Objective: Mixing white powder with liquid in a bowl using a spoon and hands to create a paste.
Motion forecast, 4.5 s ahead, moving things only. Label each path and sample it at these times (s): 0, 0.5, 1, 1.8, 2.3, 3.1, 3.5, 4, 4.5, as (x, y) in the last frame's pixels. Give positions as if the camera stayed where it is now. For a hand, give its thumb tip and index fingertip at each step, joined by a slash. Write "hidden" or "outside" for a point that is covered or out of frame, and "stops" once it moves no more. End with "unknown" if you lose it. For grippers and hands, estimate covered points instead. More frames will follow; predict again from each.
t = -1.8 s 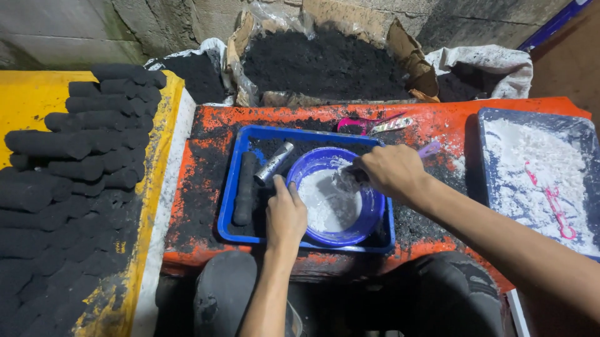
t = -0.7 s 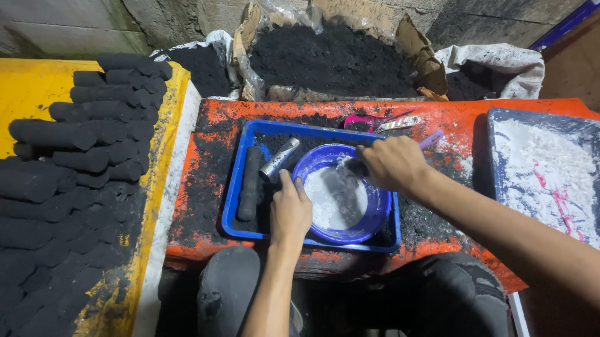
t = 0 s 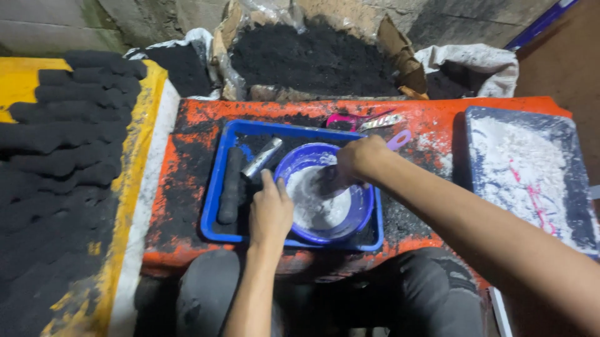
light purple plastic spatula: (364, 161) (364, 160) (347, 164) (378, 185) (342, 214) (368, 187) (351, 178) (345, 176) (366, 199)
right hand: (335, 185)/(348, 175) (337, 183)/(351, 182) (333, 176)/(315, 161) (364, 200)/(368, 200) (327, 219)/(332, 219) (356, 184)/(359, 186) (333, 183)/(333, 181) (317, 183)/(315, 183) (344, 197)/(336, 182)

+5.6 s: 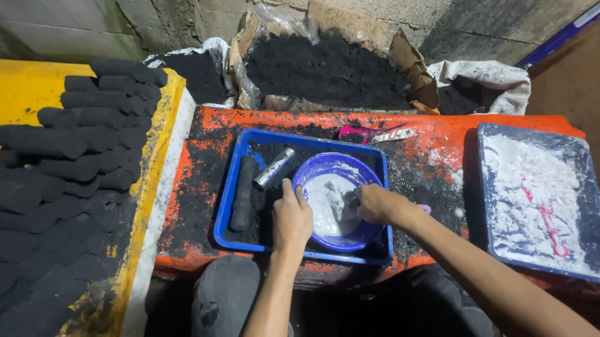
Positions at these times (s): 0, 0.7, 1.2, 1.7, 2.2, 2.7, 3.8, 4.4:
light purple plastic spatula: (384, 203) (401, 205) (372, 185) (352, 187) (386, 208) (380, 175) (359, 228) (402, 179)
right hand: (361, 212)/(362, 209) (384, 197)/(387, 186) (352, 191)/(348, 175) (333, 196)/(330, 189) (367, 215)/(367, 221) (365, 184)/(355, 172) (340, 226)/(347, 229) (383, 176)/(380, 168)

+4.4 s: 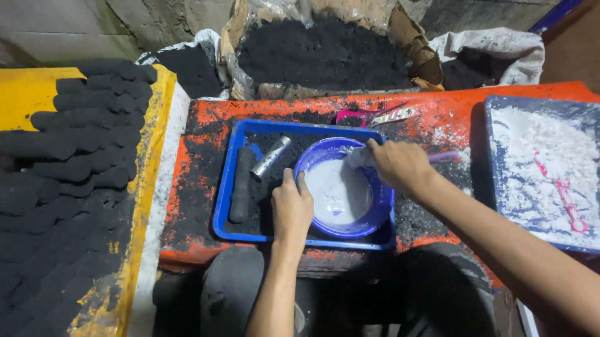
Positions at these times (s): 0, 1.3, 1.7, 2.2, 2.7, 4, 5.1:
light purple plastic spatula: (401, 159) (383, 180) (386, 208) (382, 171) (392, 217) (397, 193) (374, 185)
right hand: (380, 157)/(378, 150) (362, 165)/(365, 162) (369, 202)/(369, 186) (358, 164)/(358, 158) (369, 208)/(369, 210) (371, 200)/(371, 197) (350, 179)/(350, 173)

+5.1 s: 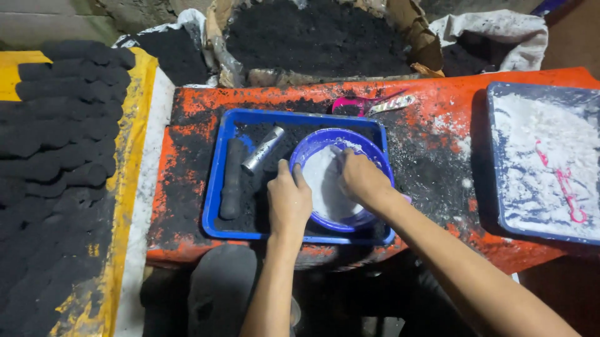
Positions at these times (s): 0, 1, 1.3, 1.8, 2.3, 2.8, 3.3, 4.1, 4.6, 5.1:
light purple plastic spatula: (371, 178) (370, 150) (402, 173) (396, 193) (364, 202) (380, 158) (401, 169) (354, 201) (389, 155) (395, 194)
right hand: (346, 173)/(346, 166) (353, 156)/(339, 143) (376, 169)/(382, 177) (378, 203)/(386, 212) (351, 209)/(350, 217) (357, 160)/(347, 143) (383, 177)/(387, 179) (333, 200)/(338, 191) (376, 162)/(360, 149) (377, 209)/(379, 208)

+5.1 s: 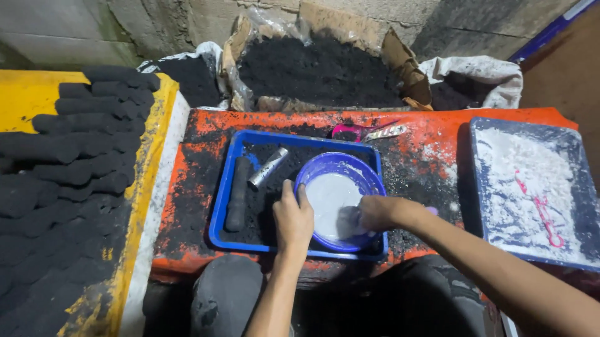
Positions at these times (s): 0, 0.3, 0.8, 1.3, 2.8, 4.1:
light purple plastic spatula: (389, 214) (352, 227) (359, 174) (400, 201) (402, 197) (404, 173)
right hand: (372, 227)/(373, 227) (327, 227)/(336, 234) (346, 181)/(326, 167) (374, 201)/(378, 207) (372, 211)/(378, 212) (376, 187)/(377, 182)

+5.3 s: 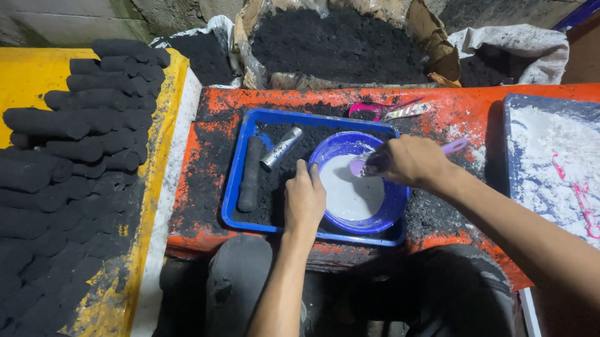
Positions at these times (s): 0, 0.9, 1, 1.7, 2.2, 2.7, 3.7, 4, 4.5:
light purple plastic spatula: (409, 156) (406, 161) (404, 163) (397, 153) (395, 194) (372, 196) (367, 177) (367, 198) (391, 136)
right hand: (386, 173)/(386, 165) (384, 173)/(374, 145) (383, 173)/(374, 146) (383, 163)/(368, 144) (377, 200)/(380, 205) (352, 199)/(347, 194) (358, 178)/(360, 172) (344, 204)/(349, 195) (372, 146)/(353, 138)

